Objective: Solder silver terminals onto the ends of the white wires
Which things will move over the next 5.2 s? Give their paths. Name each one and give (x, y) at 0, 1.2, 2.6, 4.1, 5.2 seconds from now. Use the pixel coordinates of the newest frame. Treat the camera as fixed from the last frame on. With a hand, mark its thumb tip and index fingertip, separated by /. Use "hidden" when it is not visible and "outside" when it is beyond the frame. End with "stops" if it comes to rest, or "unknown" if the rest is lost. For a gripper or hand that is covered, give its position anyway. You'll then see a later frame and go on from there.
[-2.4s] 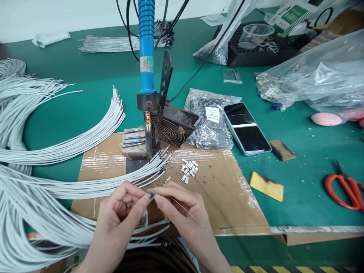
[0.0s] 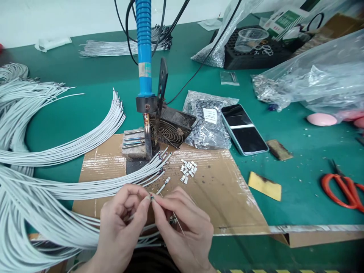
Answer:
white wire: (146, 199) (138, 204) (138, 197) (136, 172) (136, 169)
thin solder wire: (179, 224) (221, 215) (195, 205) (181, 191) (183, 187)
small silver terminal: hidden (183, 180) (154, 192) (151, 165) (152, 163)
left hand: (150, 194)/(147, 202) (151, 196)/(147, 202) (153, 193)/(148, 199) (148, 166)/(146, 171) (148, 164)/(145, 168)
right hand: (156, 201)/(147, 204) (183, 180)/(185, 185) (154, 190)/(152, 191) (164, 173)/(165, 183) (164, 169)/(167, 179)

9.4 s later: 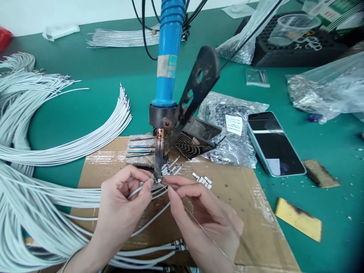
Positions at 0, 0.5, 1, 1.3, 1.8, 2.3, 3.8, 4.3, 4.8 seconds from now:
white wire: (139, 189) (139, 188) (140, 190) (140, 189) (140, 190) (140, 191) (140, 192) (168, 237) hidden
thin solder wire: (197, 223) (196, 222) (198, 222) (197, 222) (197, 222) (197, 221) (195, 224) (350, 248) outside
yellow sponge: (299, 219) (299, 219) (299, 219) (299, 219) (299, 219) (299, 219) (299, 219) (299, 219) (286, 220)
small silver terminal: (159, 180) (158, 180) (160, 181) (159, 181) (159, 181) (159, 181) (158, 183) (181, 235) hidden
left hand: (153, 183)/(150, 186) (153, 184)/(150, 188) (153, 182)/(151, 189) (152, 182)/(151, 189) (153, 182)/(152, 188) (153, 181)/(153, 191) (152, 181)/(153, 189) (163, 233)/(169, 240) unknown
right hand: (171, 190)/(173, 202) (170, 191)/(172, 204) (170, 190)/(173, 202) (171, 190)/(173, 203) (170, 190)/(171, 201) (170, 189)/(171, 200) (168, 191)/(168, 203) outside/(295, 210) (294, 209)/(306, 217)

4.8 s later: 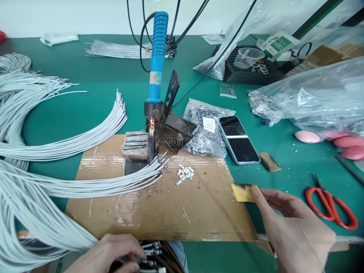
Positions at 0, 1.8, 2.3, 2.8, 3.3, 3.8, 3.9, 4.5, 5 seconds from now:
white wire: hidden hidden hidden hidden hidden (147, 224) (147, 267) (137, 203) (136, 206)
thin solder wire: (304, 235) hidden hidden hidden (229, 194) (231, 211) (229, 209) (210, 209) (179, 221)
yellow sponge: (245, 193) (175, 178) (240, 184) stops
small silver terminal: hidden hidden hidden hidden hidden hidden (189, 179) (177, 185) (145, 207)
bundle of white wires: (100, 187) (100, 187) (99, 199) (100, 193) (104, 192) (96, 195) stops
right hand: (252, 187)/(259, 192) (184, 174)/(194, 174) unknown

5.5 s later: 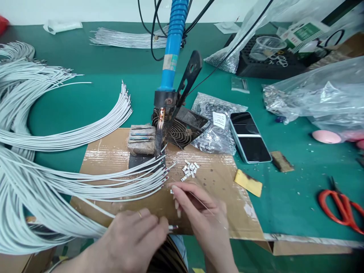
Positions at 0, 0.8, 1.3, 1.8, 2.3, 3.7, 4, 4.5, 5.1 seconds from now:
white wire: (166, 227) (144, 197) (147, 199) (149, 201) (142, 198) (137, 204) (137, 204) (138, 202) (141, 200)
thin solder wire: (205, 207) (188, 215) (188, 209) (194, 212) (177, 225) (200, 232) (200, 232) (203, 215) (198, 212)
small silver terminal: (172, 191) (153, 201) (156, 205) (158, 209) hidden (155, 203) (155, 202) (163, 194) (158, 195)
left hand: (158, 228)/(170, 231) (152, 190)/(144, 205) (153, 195)/(143, 205) (152, 195)/(144, 212) (148, 191)/(147, 195) (157, 198)/(146, 205) (157, 200)/(145, 206) (154, 199)/(147, 204) (157, 196)/(151, 202)
right hand: (173, 188)/(169, 188) (153, 196)/(148, 192) (155, 194)/(149, 200) (152, 202)/(153, 207) (153, 199)/(145, 197) (158, 203)/(149, 198) (159, 203)/(148, 200) (164, 193)/(160, 194) (160, 193)/(154, 190)

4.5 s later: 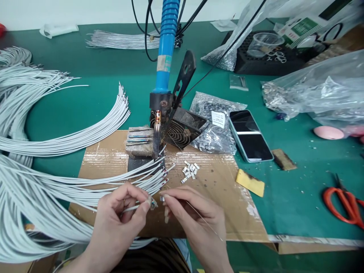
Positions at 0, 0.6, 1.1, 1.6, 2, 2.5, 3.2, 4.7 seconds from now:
white wire: (136, 207) (139, 205) (140, 195) (138, 180) (139, 175) (140, 171) stops
thin solder wire: (204, 220) (198, 217) (178, 193) (184, 206) (186, 198) (189, 196) (191, 191) (190, 191)
small silver terminal: (162, 198) (157, 200) (158, 190) (154, 173) (155, 167) (157, 165) stops
left hand: (154, 204)/(146, 209) (156, 201)/(150, 207) (154, 191)/(148, 197) (152, 176)/(146, 181) (150, 168)/(147, 174) (154, 167)/(150, 171) (152, 162)/(149, 168) (151, 163)/(150, 169)
right hand: (164, 198)/(159, 199) (159, 197)/(153, 194) (185, 188)/(174, 184) (167, 184)/(168, 194) (169, 177)/(172, 188) (169, 175)/(173, 185) (171, 170)/(174, 180) (169, 170)/(171, 179)

